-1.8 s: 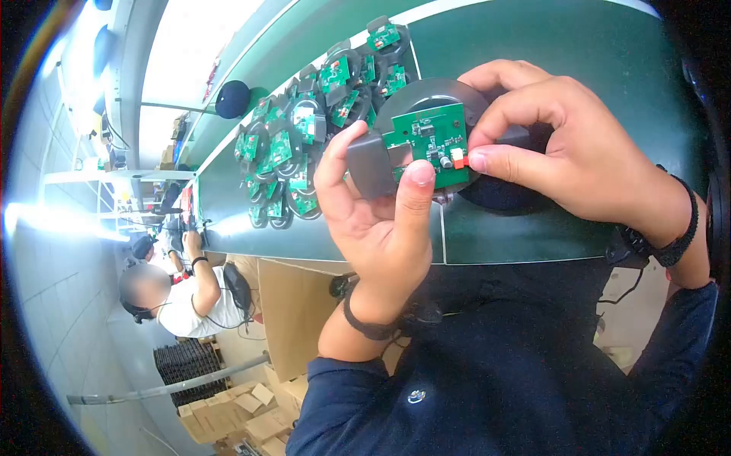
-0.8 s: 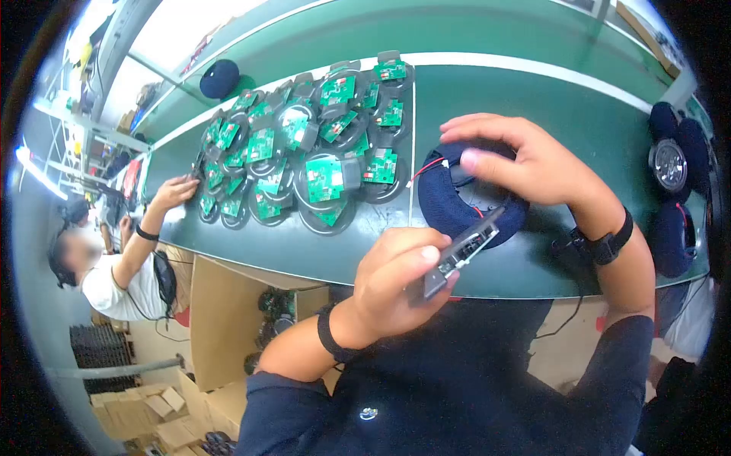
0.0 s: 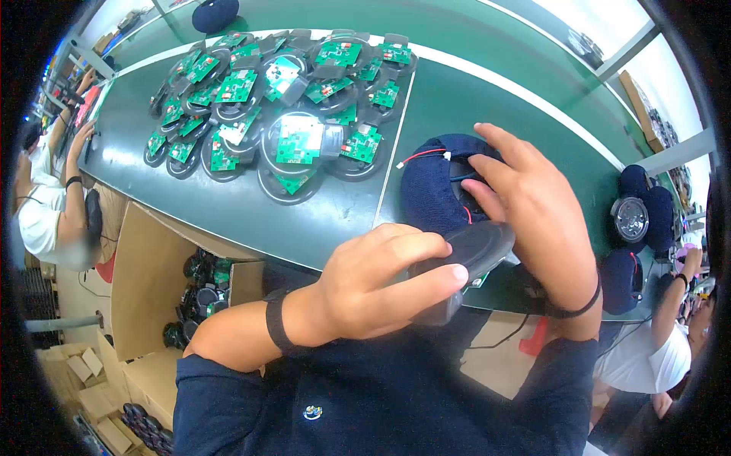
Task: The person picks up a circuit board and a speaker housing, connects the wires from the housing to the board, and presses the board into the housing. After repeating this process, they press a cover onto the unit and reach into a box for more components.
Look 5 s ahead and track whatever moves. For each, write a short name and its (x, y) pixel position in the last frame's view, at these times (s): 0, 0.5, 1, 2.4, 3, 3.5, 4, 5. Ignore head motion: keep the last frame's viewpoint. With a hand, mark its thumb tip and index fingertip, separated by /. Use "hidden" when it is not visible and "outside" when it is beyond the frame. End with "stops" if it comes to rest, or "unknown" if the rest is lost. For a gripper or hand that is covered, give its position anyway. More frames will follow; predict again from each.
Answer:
black round cover with green circuit board: (466, 258) (469, 258) (474, 252) (469, 262) (422, 228) (426, 240) (429, 252) (429, 252)
left hand: (437, 288)/(454, 270) (438, 283)/(461, 264) (439, 277)/(455, 251) (439, 284)/(454, 259) (397, 233)/(384, 184) (519, 207)/(514, 164) (534, 205)/(528, 185) (452, 215)/(457, 192)
right hand: (481, 187)/(483, 162) (479, 180)/(490, 169) (489, 190)/(500, 178) (511, 138)/(502, 120) (511, 157)/(500, 146) (541, 160)/(527, 138) (520, 214)/(484, 228) (476, 221)/(463, 215)

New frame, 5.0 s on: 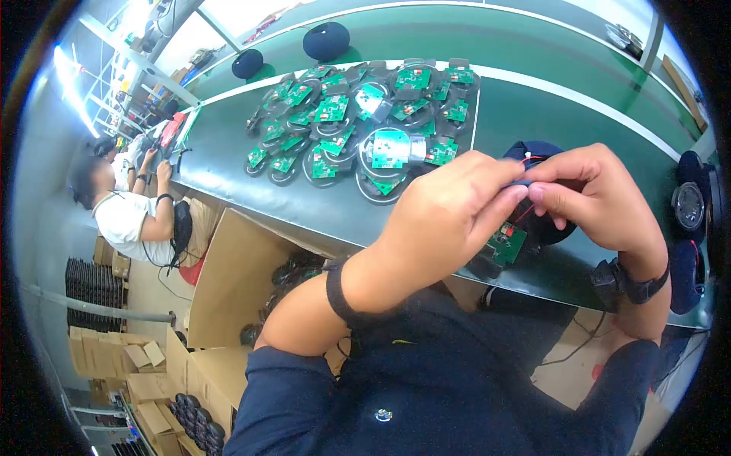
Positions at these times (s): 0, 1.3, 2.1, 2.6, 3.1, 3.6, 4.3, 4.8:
navy fabric speaker housing: (539, 192) (542, 193) (558, 202) (555, 196) (548, 193) (542, 171) (552, 183) (568, 190)
left hand: (510, 188)/(510, 168) (510, 138)/(510, 149) (534, 174)/(524, 170) (543, 177)/(530, 178) (531, 164)/(518, 167) (536, 141)/(519, 144) (535, 133)/(521, 133) (553, 161)/(548, 149)
right hand: (530, 193)/(521, 191) (545, 168)/(531, 144) (577, 214)/(574, 196) (583, 209)/(578, 193) (584, 181)/(580, 178) (575, 166)/(574, 168) (585, 151)/(578, 156) (585, 163)/(577, 161)

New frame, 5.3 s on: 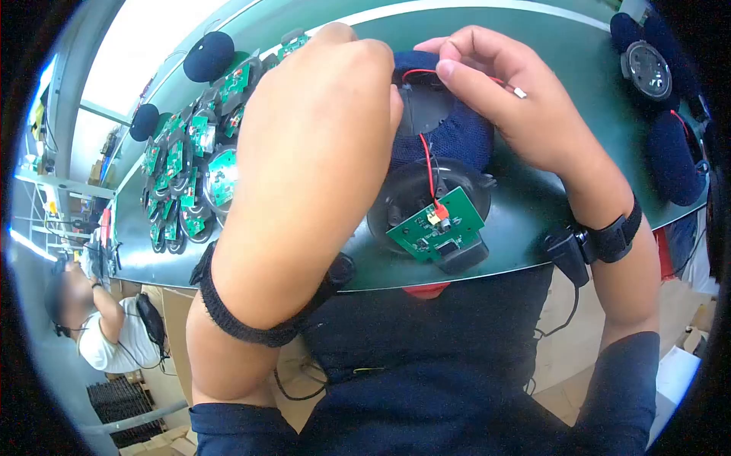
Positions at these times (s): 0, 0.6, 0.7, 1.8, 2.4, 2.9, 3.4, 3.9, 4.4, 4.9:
navy fabric speaker housing: (434, 114) (417, 119) (421, 119) (426, 120) (406, 121) (415, 120) (423, 118) (428, 132) (455, 139) (429, 111)
left hand: (387, 91)/(368, 83) (402, 91)/(383, 70) (417, 104)/(394, 74) (382, 115)/(382, 78) (358, 110)/(343, 85) (369, 99)/(361, 83) (379, 119)/(381, 88) (381, 137)/(378, 92) (392, 143)/(392, 95) (402, 117)/(401, 76)
right hand: (444, 72)/(438, 68) (437, 72)/(435, 75) (441, 70)/(436, 73) (435, 80)/(430, 83) (435, 78)/(435, 81) (437, 78)/(436, 83) (436, 82)/(434, 84) (451, 86)/(446, 88) (479, 93)/(468, 96) (449, 76)/(445, 79)

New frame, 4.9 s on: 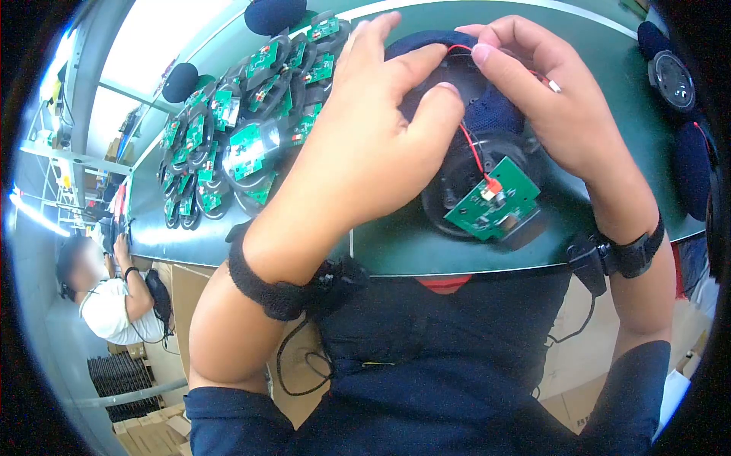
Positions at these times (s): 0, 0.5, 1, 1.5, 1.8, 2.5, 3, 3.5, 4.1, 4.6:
black round cover with green circuit board: (487, 194) (487, 194) (487, 194) (487, 194) (487, 194) (336, 121) (333, 75) (337, 77) (349, 70) (363, 65)
navy fabric speaker housing: (463, 87) (451, 85) (447, 90) (434, 96) (427, 99) (438, 119) stops
left hand: (438, 89)/(436, 52) (405, 95)/(406, 60) (418, 92)/(421, 48) (379, 102)/(398, 53) (398, 226)/(376, 163) (294, 106)/(291, 65) (306, 85)/(279, 36) (311, 79)/(287, 38) (325, 75)/(293, 26) (339, 66)/(305, 15)
right hand: (483, 55)/(479, 59) (471, 55)/(472, 61) (474, 56)/(472, 57) (474, 58)/(479, 57) (479, 73)/(476, 64) (403, 66)/(380, 63) (403, 65)/(409, 63) (406, 65)/(411, 66) (418, 71)/(420, 64) (421, 66)/(427, 60)

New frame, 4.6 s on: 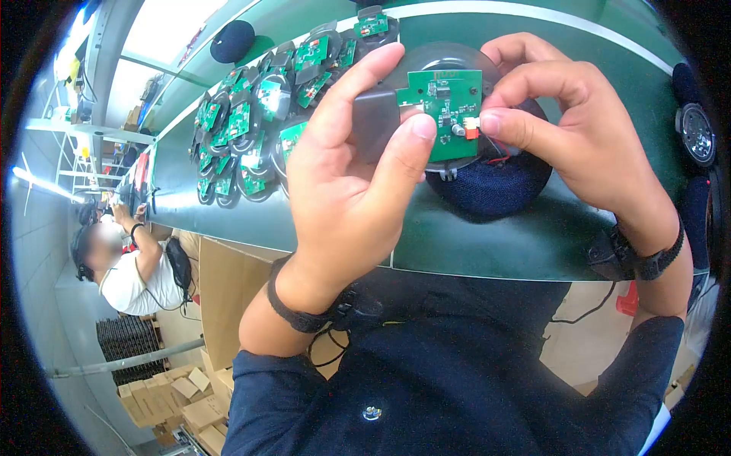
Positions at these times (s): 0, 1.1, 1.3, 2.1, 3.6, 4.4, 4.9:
black round cover with green circuit board: (439, 112) (474, 58) (572, 87) (561, 135) outside hidden hidden
navy fabric speaker housing: (493, 173) (493, 173) (493, 173) (516, 162) outside outside outside
navy fabric speaker housing: outside outside outside outside outside outside (524, 134)
left hand: (427, 126)/(391, 51) (413, 80)/(405, 38) (437, 118)/(468, 78) (475, 112)/(474, 81) outside (477, 13)/outside (378, 183)/(353, 131)
right hand: (492, 129)/(496, 119) (513, 74)/(474, 55) (526, 87)/(496, 83) (505, 178)/(497, 28) outside outside (531, 99)/(518, 59)

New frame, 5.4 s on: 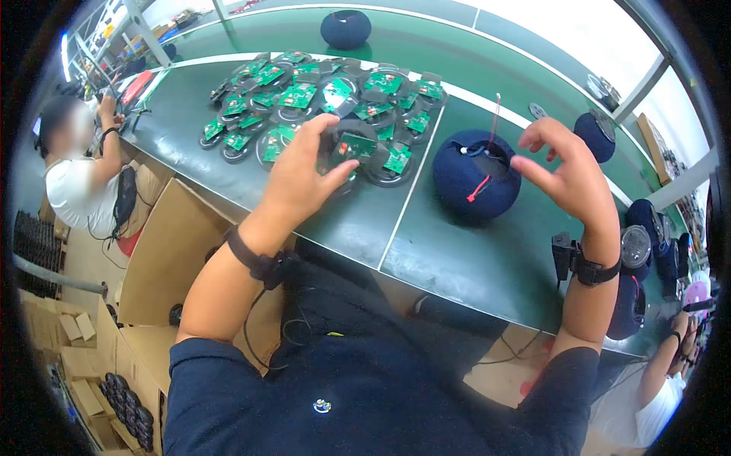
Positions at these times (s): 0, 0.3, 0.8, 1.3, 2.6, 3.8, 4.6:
black round cover with green circuit board: (354, 148) (385, 183) (410, 211) (433, 190) (436, 181) (445, 168) (448, 164)
left hand: (353, 165)/(336, 119) (384, 187)/(367, 142) (403, 219)/(393, 156) (429, 212)/(431, 143) (444, 183)/(443, 134) (453, 177)/(428, 130) (459, 171)/(438, 134)
right hand: (516, 164)/(523, 146) (495, 202)/(492, 179) (472, 204)/(465, 189) (483, 198)/(481, 192) (482, 195)/(484, 198) (480, 185)/(483, 190) (477, 182)/(483, 186)

